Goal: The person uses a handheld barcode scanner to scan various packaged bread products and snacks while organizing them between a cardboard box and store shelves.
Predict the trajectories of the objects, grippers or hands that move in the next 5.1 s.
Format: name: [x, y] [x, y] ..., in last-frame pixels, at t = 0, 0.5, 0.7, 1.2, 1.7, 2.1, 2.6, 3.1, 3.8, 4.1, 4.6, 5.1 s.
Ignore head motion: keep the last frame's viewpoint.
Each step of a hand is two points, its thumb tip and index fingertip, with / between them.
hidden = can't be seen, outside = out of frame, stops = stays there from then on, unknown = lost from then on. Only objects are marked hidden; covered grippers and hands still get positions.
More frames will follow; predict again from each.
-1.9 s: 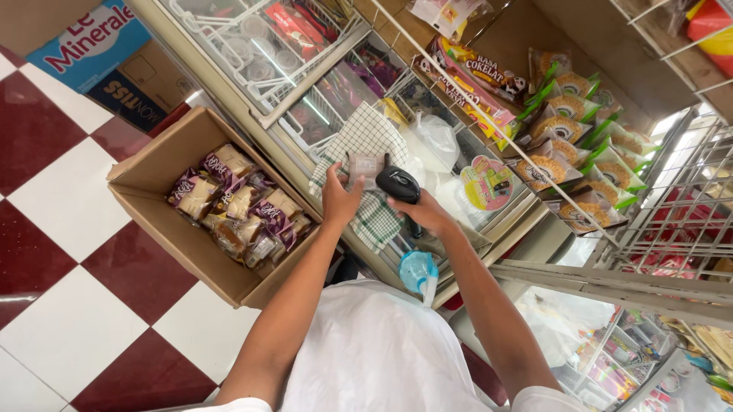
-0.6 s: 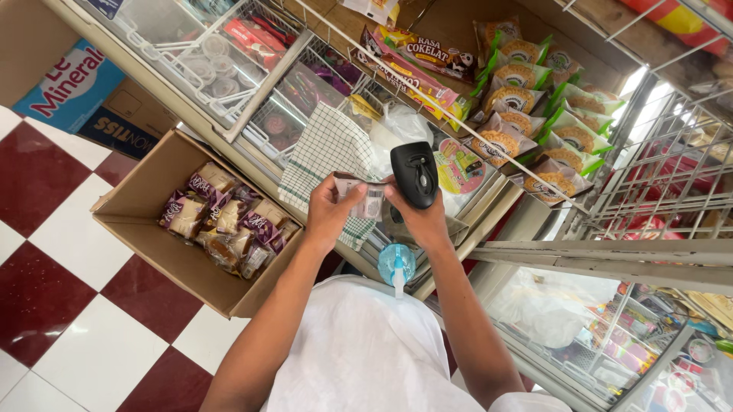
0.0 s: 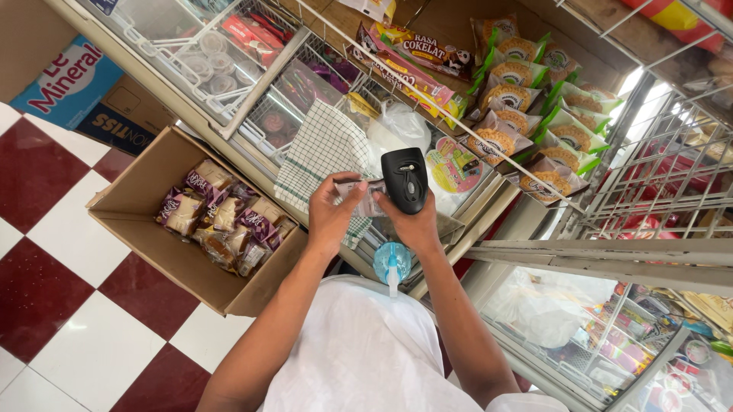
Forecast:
black handheld barcode scanner: [404, 181] [405, 182] [382, 197] [375, 200] [427, 183] [485, 194] [502, 187] [505, 168] [511, 176] [498, 183] [360, 193] [287, 233]
round pastry in clear brown-edged wrapper: [363, 195] [353, 189] [343, 178] [349, 178] [387, 174] [449, 165] [513, 139] [570, 128] [572, 143] [542, 182] stops
left hand: [363, 187]/[359, 180] [336, 179]/[334, 183] [324, 172]/[322, 175] [337, 175]/[338, 176] [390, 206]/[389, 196] [439, 184]/[424, 144] [507, 152]/[506, 128] [563, 135]/[567, 103] [561, 142]/[566, 131] [547, 146]/[556, 131] [307, 193]/[311, 196] [248, 266]/[250, 265]
right hand: [375, 197]/[387, 188] [383, 190]/[396, 179] [371, 216]/[380, 196] [361, 222]/[368, 205] [422, 179]/[412, 173] [451, 192]/[477, 177] [486, 201]/[535, 177] [492, 191]/[553, 154] [496, 188]/[542, 156] [489, 197]/[516, 169] [372, 215]/[367, 191] [272, 246]/[276, 246]

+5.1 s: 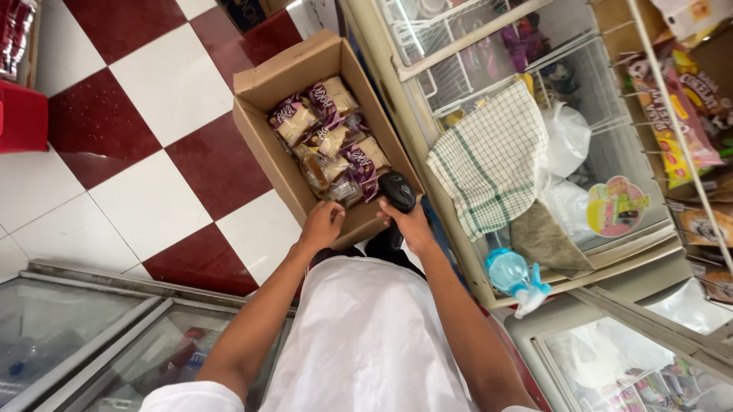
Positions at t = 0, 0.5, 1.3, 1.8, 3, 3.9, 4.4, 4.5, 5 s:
black handheld barcode scanner: [396, 195] [393, 195] [397, 186] [418, 154] [418, 169] [430, 201] [415, 170] [407, 164] [373, 125]
purple Aoka bread pack: [365, 159] [365, 159] [369, 142] [366, 149] [349, 163] [373, 214] [339, 152] [333, 132] [344, 74]
left hand: [342, 213]/[342, 211] [364, 188]/[370, 174] [363, 153]/[368, 141] [340, 120]/[351, 109] [345, 172]/[342, 147] [365, 215]/[361, 192] [343, 175]/[339, 149] [340, 157]/[336, 130] [346, 107]/[349, 83]
right hand: [380, 205]/[380, 203] [378, 194]/[380, 190] [381, 186]/[380, 185] [394, 159]/[401, 153] [393, 175]/[403, 158] [407, 213]/[413, 194] [392, 173]/[399, 166] [387, 164]/[389, 159] [361, 121]/[358, 126]

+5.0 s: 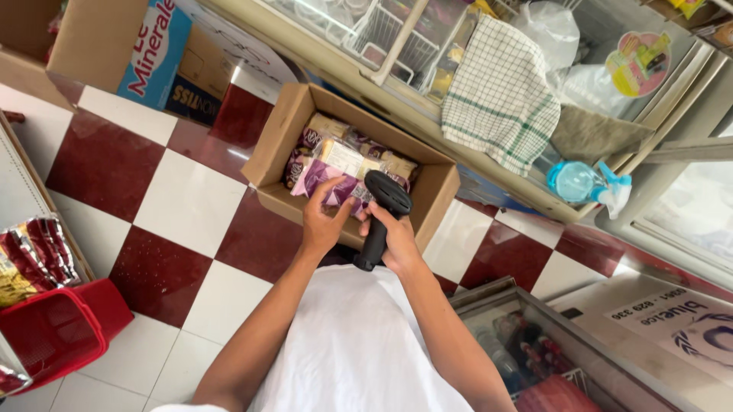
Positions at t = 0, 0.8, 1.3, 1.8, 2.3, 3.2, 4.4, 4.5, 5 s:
black handheld barcode scanner: [385, 204] [369, 167] [380, 168] [391, 152] [379, 70] outside outside outside [414, 111]
purple Aoka bread pack: [338, 177] [307, 161] [324, 138] [348, 91] outside hidden hidden hidden hidden
left hand: [352, 200]/[344, 179] [291, 181]/[311, 163] [296, 121]/[308, 96] [323, 100]/[338, 67] outside unknown
right hand: [373, 207]/[371, 211] [366, 163]/[356, 157] [347, 167]/[364, 163] [358, 129]/[380, 136] [360, 33]/[378, 47] outside outside outside [404, 85]/[417, 91]

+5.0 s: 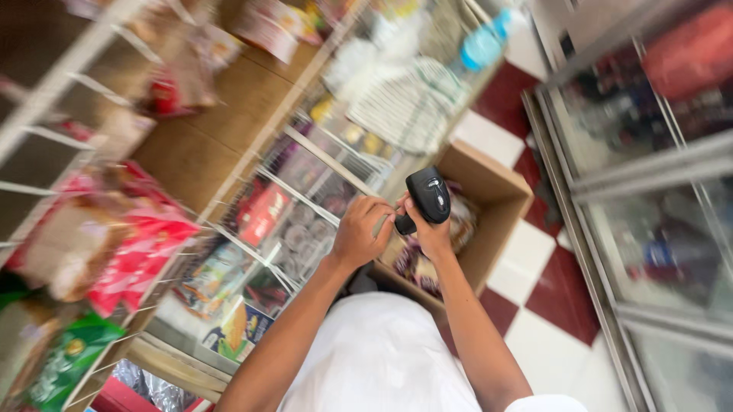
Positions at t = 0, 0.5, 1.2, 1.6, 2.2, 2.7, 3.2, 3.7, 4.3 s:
black handheld barcode scanner: [426, 197] [470, 256] [413, 261] [410, 259] [448, 247] [426, 217] [377, 209] [362, 229] [308, 265]
purple Aoka bread pack: hidden [446, 276] [439, 282] [431, 284] [433, 252] [386, 237] [341, 235] [329, 275] [290, 328]
purple Aoka bread pack: hidden hidden hidden hidden hidden [381, 213] [325, 207] [317, 233] [317, 233]
left hand: [392, 219]/[390, 215] [428, 281]/[426, 262] [419, 305]/[410, 283] [417, 307]/[409, 287] [426, 270]/[413, 253] [368, 257]/[362, 239] [335, 257]/[331, 249] [360, 315]/[325, 297] [299, 342]/[274, 328]
right hand: [406, 203]/[408, 193] [456, 260]/[458, 259] [413, 275]/[411, 258] [415, 272]/[417, 259] [448, 264]/[452, 250] [419, 246]/[412, 217] [364, 226]/[363, 214] [352, 258]/[345, 224] [310, 301]/[298, 274]

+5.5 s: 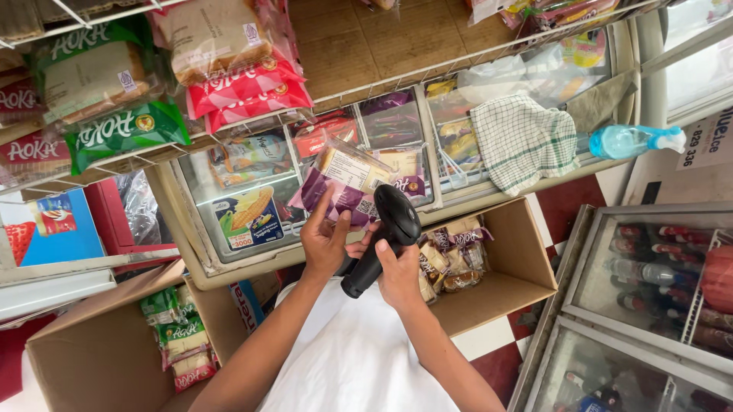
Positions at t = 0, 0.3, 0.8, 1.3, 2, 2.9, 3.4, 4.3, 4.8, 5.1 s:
black handheld barcode scanner: [391, 225] [396, 219] [469, 181] [522, 122] outside outside outside [433, 199] [461, 192] [456, 189]
purple Aoka bread pack: [346, 183] [349, 180] [401, 177] [450, 118] outside hidden hidden hidden hidden hidden
purple Aoka bread pack: [400, 172] [400, 172] [400, 172] [400, 172] [400, 172] [400, 172] [400, 172] [405, 190] [421, 188] [410, 199]
left hand: [348, 215]/[332, 186] [350, 212]/[341, 187] [396, 238]/[392, 235] [404, 147]/[403, 121] outside outside outside [399, 191]/[391, 175] [409, 233]/[421, 213] [406, 222]/[410, 192]
right hand: [381, 240]/[375, 226] [386, 230]/[377, 217] [427, 190]/[446, 171] [491, 129]/[493, 115] outside outside outside [413, 203]/[416, 198] [426, 198]/[445, 191] [425, 206]/[439, 188]

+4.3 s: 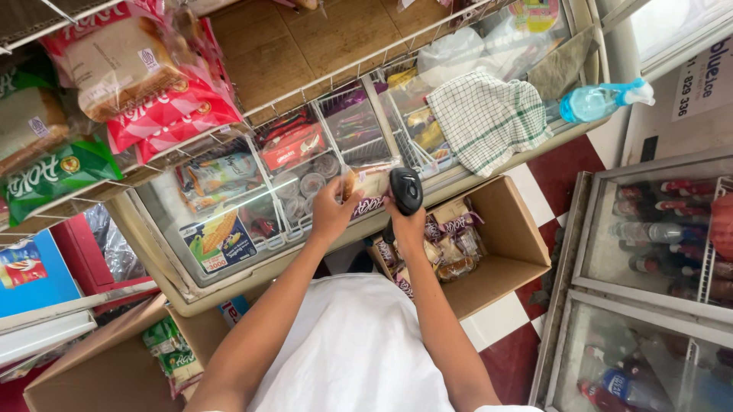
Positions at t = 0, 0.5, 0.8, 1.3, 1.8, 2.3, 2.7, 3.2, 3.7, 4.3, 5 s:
black handheld barcode scanner: [404, 192] [427, 183] [421, 182] [428, 186] [407, 205] [378, 209] [415, 183] [446, 134] [513, 20] outside outside
purple Aoka bread pack: [369, 189] [375, 189] [365, 202] [353, 188] [340, 182] [334, 177] [359, 162] [368, 125] outside outside outside
left hand: [364, 190]/[355, 175] [371, 238]/[378, 216] [365, 228]/[366, 194] [366, 221]/[367, 195] [359, 211]/[353, 182] [356, 209]/[351, 182] [345, 195]/[347, 194] [359, 194]/[373, 180] [343, 72]/[370, 42] outside outside
right hand: [384, 200]/[387, 194] [391, 195]/[412, 185] [389, 204]/[404, 183] [395, 198]/[411, 184] [386, 215]/[388, 207] [357, 222]/[358, 207] [390, 193]/[397, 168] [416, 142]/[426, 119] [474, 15]/outside outside outside

